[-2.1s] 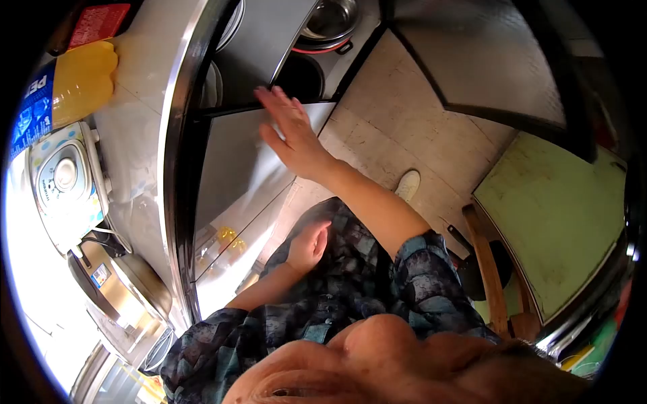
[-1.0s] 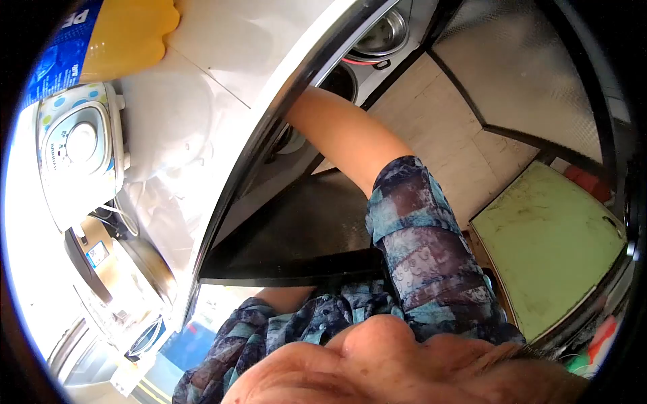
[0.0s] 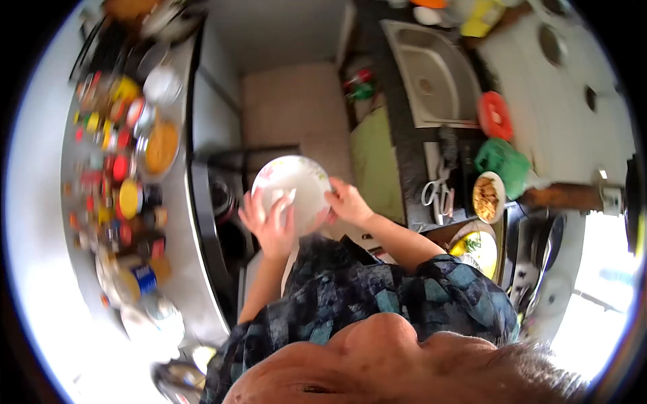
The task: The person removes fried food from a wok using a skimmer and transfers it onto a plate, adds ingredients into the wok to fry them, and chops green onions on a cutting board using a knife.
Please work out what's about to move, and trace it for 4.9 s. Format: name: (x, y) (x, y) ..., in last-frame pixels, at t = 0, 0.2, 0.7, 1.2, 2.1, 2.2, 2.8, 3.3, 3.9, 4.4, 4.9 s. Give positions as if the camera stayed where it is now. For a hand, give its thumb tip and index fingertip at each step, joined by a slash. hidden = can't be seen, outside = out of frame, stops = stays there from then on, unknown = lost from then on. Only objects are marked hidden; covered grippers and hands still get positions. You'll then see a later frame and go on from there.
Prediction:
white floral plate: (291, 194) (294, 151) (302, 94) (278, 94) (405, 148) (418, 172) (482, 282) (492, 322) (494, 335) (499, 338) (504, 343)
metal skimmer: (551, 44) (551, 44) (551, 44) (542, 39) (517, 235) (475, 283) (491, 330) (505, 333) (509, 337) (513, 339) (519, 334)
crumpled white tissue: (285, 197) (268, 157) (282, 86) (258, 90) (406, 122) (423, 144) (484, 251) hidden hidden hidden (503, 341)
left hand: (290, 207)/(284, 200) (272, 168)/(256, 156) (287, 92)/(282, 83) (263, 94)/(258, 86) (405, 118)/(412, 122) (420, 141)/(426, 144) (482, 258)/(491, 250) (500, 301)/(500, 300) (484, 331)/(486, 329) (485, 335)/(486, 333) (501, 344)/(503, 346)
right hand: (328, 194)/(325, 180) (331, 153)/(329, 140) (520, 37)/(516, 40) (576, 37)/(563, 25) (478, 278)/(476, 265) (433, 313)/(433, 304) (454, 341)/(449, 337) (474, 327)/(475, 330) (479, 342)/(480, 342) (482, 344)/(484, 344) (487, 346)/(487, 343)

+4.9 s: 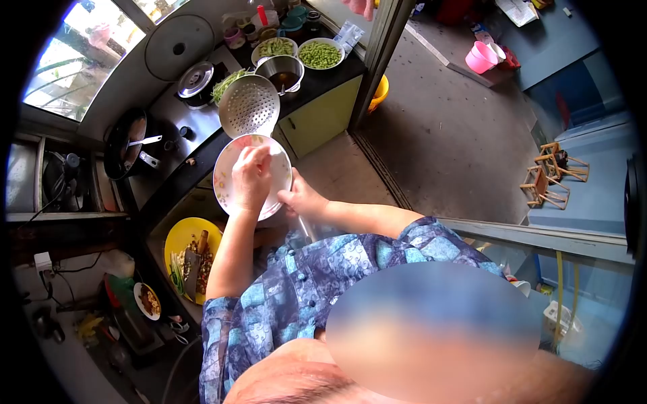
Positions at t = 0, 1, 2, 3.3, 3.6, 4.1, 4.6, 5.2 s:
white floral plate: (252, 177) (178, 222) (186, 261) (173, 272) stops
metal skimmer: (249, 108) (140, 179) (123, 117) (129, 154) (126, 159) (117, 138) (110, 128) (128, 140)
metal spatula: (144, 141) (144, 141) (144, 141) (112, 196) (107, 201) (105, 204) (106, 188) (115, 206)
left hand: (267, 157)/(269, 150) (186, 244)/(193, 239) (177, 278)/(176, 280) (143, 207)/(145, 198) (142, 213)/(144, 203) (141, 213)/(144, 205) (133, 192)/(132, 187) (144, 210)/(144, 204)
right hand: (276, 196)/(279, 180) (191, 210)/(193, 201) (173, 112)/(175, 111) (164, 127)/(167, 133) (160, 122)/(161, 128) (163, 106)/(162, 102) (152, 86)/(151, 82) (164, 96)/(168, 97)

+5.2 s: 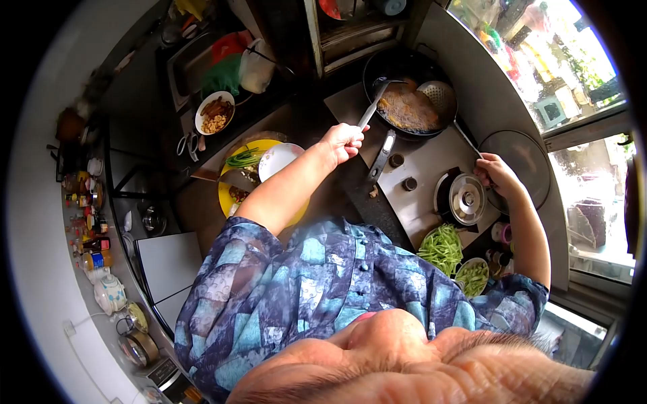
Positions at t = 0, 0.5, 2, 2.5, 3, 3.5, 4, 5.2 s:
metal skimmer: (436, 101) (412, 104) (445, 100) (444, 92) (449, 86) (446, 93) (427, 101) (454, 132)
metal spatula: (372, 106) (384, 119) (393, 134) (388, 161) (388, 161) (388, 161) (388, 161) (420, 145)
left hand: (361, 129)/(366, 129) (376, 141)/(383, 143) (389, 137)/(390, 146) (287, 223)/(291, 220) (256, 307)/(257, 309) (303, 238)/(315, 237) (413, 144)/(422, 174) (418, 178)/(411, 184)
right hand: (477, 160)/(476, 163) (430, 152)/(427, 158) (454, 141)/(454, 146) (466, 116)/(471, 119) (476, 100)/(479, 103) (458, 111)/(458, 109) (419, 125)/(418, 130) (391, 168)/(390, 157)

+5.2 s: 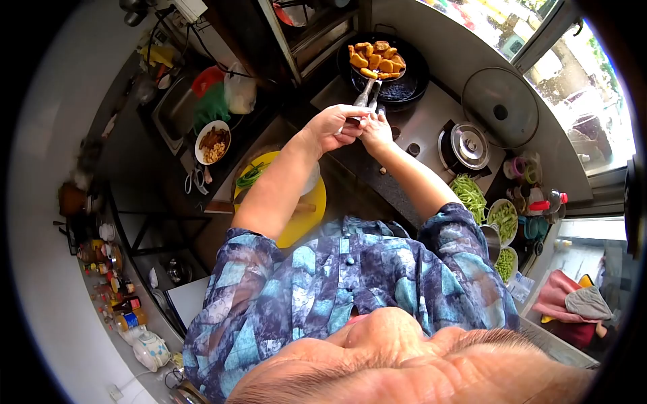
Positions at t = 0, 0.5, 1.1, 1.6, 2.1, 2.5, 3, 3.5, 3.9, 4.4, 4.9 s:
metal skimmer: (376, 62) (368, 51) (369, 52) (367, 53) (355, 56) (365, 63) (361, 60) (342, 60) (320, 75) (306, 93) (303, 94)
metal spatula: (374, 98) (391, 91) (409, 101) (412, 112) (437, 87) (407, 69) (416, 94) (390, 108) (386, 114) (381, 122) (381, 122)
left hand: (366, 110)/(363, 117) (356, 102)/(355, 106) (355, 101)/(357, 106) (354, 103)/(355, 108) (352, 107)/(347, 113) (359, 110)/(352, 120) (358, 115)/(351, 128) (365, 123)/(362, 134) (362, 135)/(362, 142) (283, 203)/(278, 197) (284, 187)/(276, 178)
right hand: (362, 131)/(359, 124) (399, 118)/(391, 106) (425, 105)/(421, 101) (449, 121)/(443, 119) (477, 102)/(471, 98) (435, 96)/(431, 89) (428, 125)/(424, 115) (391, 145)/(394, 131) (347, 120)/(348, 128) (350, 143)/(344, 143) (345, 147)/(340, 146)

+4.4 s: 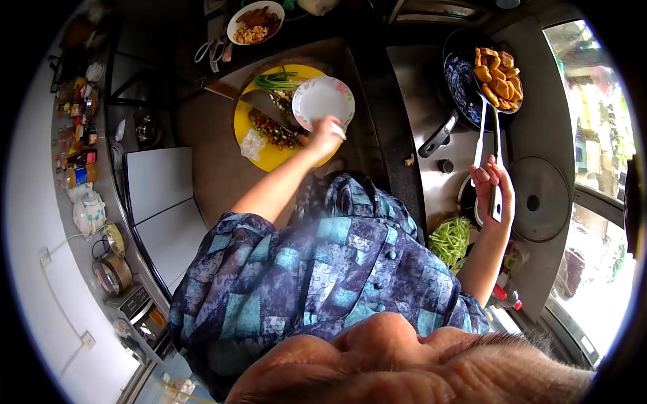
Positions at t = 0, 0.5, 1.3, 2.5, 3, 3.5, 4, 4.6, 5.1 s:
white floral plate: (322, 104) (322, 104) (322, 104) (343, 109) (386, 97) (445, 73) (484, 60) (505, 68) (506, 62)
metal skimmer: (498, 81) (495, 77) (516, 94) (525, 97) (528, 100) (534, 94) (540, 77) (545, 68) (564, 63)
crumpled white tissue: (339, 130) (337, 128) (334, 125) (314, 140) hidden hidden hidden hidden hidden
left hand: (336, 133)/(336, 122) (352, 118)/(349, 103) (345, 123)/(333, 124) (319, 115)/(315, 107) (352, 85)/(353, 84) (421, 57)/(413, 57) (475, 46)/(462, 44) (490, 51)/(480, 53) (482, 44)/(476, 48)
right hand: (498, 165)/(491, 158) (494, 167)/(488, 158) (505, 172)/(500, 166) (513, 168)/(509, 165) (514, 172)/(510, 169) (521, 168)/(516, 165) (530, 169)/(528, 166) (521, 162)/(522, 162) (530, 163)/(530, 161)

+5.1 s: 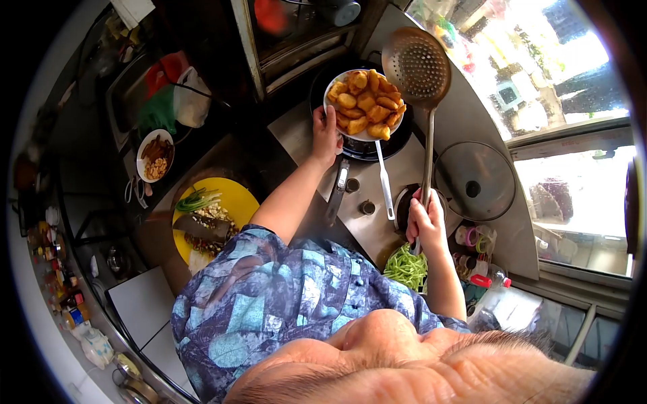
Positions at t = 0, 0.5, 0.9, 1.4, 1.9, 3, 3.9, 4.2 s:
white floral plate: (364, 104) (296, 156) (218, 265) outside outside outside hidden hidden
metal skimmer: (417, 69) (377, 114) (384, 137) (386, 274) hidden (213, 403) (457, 219) (414, 141)
metal spatula: (384, 177) (384, 177) (384, 177) (384, 177) (384, 177) (384, 177) (384, 177) (396, 160)
left hand: (330, 107)/(332, 108) (256, 169)/(265, 164) (195, 294)/(200, 280) outside outside outside (414, 301)/(408, 293) (386, 246)/(374, 231)
right hand: (415, 200)/(416, 197) (402, 221)/(395, 216) (391, 235)/(394, 231) (410, 285)/(416, 298) (242, 393)/(245, 400) outside (405, 263)/(387, 258) (405, 210)/(418, 204)

